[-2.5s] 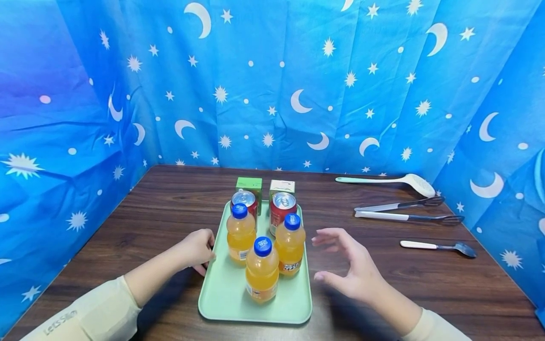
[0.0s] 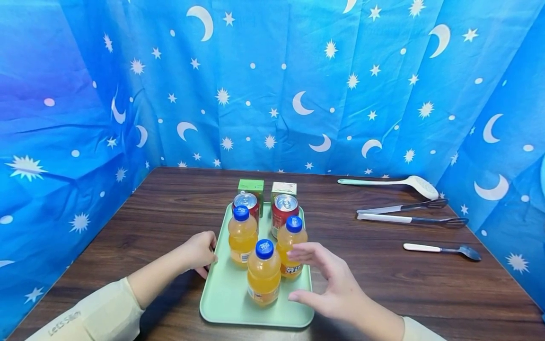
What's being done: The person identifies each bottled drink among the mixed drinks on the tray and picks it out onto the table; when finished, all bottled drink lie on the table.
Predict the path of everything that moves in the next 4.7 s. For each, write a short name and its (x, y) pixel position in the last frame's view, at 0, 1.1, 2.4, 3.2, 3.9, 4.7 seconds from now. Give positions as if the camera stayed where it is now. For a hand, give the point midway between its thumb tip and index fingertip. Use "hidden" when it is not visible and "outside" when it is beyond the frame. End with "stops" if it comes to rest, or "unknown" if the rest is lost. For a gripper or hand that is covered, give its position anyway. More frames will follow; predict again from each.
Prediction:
right hand: (295, 269) (282, 268) (268, 263) stops

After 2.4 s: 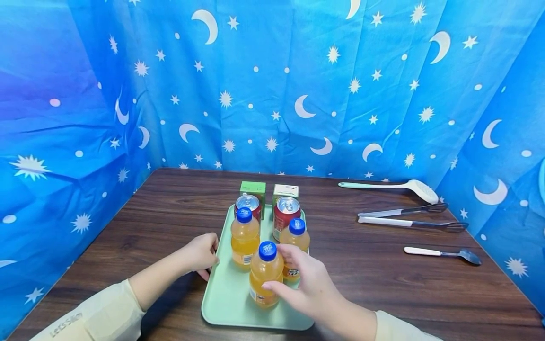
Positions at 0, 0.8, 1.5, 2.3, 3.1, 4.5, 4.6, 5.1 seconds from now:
orange soda bottle with blue cap: (267, 277) (266, 276) (266, 276) (266, 276) (269, 277) (277, 281) stops
right hand: (271, 265) (269, 266) (269, 265) (270, 266) (272, 266) (281, 271) stops

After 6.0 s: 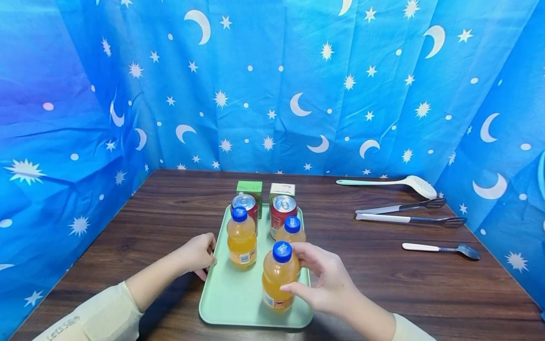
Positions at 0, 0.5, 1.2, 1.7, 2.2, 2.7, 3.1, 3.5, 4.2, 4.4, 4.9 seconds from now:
orange soda bottle with blue cap: (282, 276) (286, 274) (294, 272) (297, 273) (301, 274) (303, 275) (304, 276) (307, 276) (316, 275) (318, 272) (325, 271)

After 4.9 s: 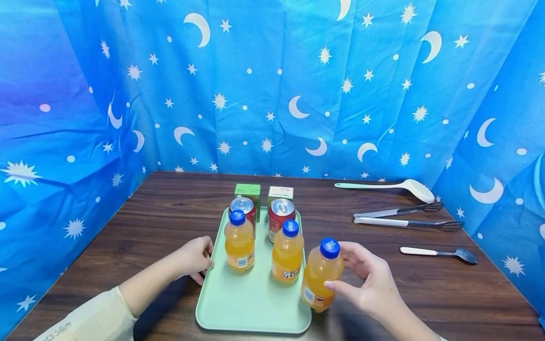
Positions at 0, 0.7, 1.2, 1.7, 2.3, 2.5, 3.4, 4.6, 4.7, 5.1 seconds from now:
orange soda bottle with blue cap: (323, 275) (329, 274) (332, 273) (333, 271) (332, 267) (332, 265) (331, 256) (328, 244) (328, 243) (329, 237)
right hand: (332, 264) (338, 262) (342, 262) (343, 260) (343, 256) (342, 254) (340, 245) (338, 232) (338, 230) (337, 223)

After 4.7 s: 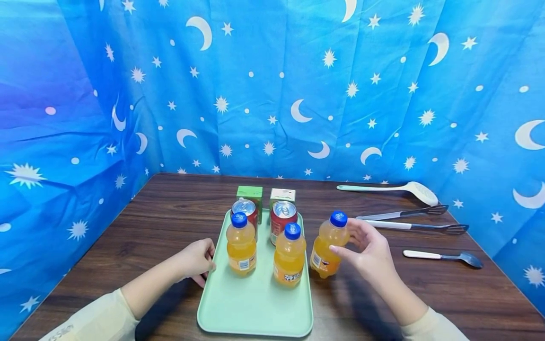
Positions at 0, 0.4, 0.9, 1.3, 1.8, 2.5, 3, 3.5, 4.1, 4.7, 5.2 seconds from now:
orange soda bottle with blue cap: (330, 245) (331, 239) (331, 236) (328, 232) (328, 229) stops
right hand: (340, 233) (339, 226) (340, 224) (338, 220) (337, 218) (336, 217) (335, 216) (336, 216) (337, 216) (340, 217) (345, 221)

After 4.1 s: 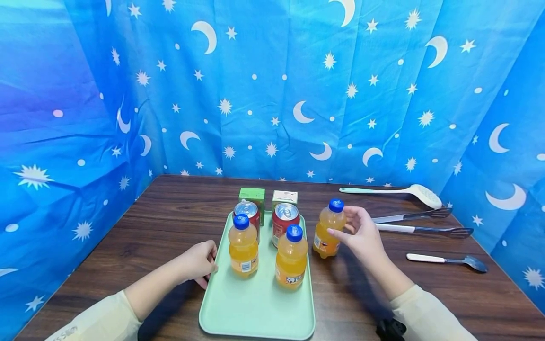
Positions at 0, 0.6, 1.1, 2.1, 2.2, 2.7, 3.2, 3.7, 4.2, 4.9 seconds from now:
right hand: (339, 218) (342, 219) (347, 223) (352, 228) (353, 228) (356, 229) (358, 232) (359, 233) (358, 234) (354, 235)

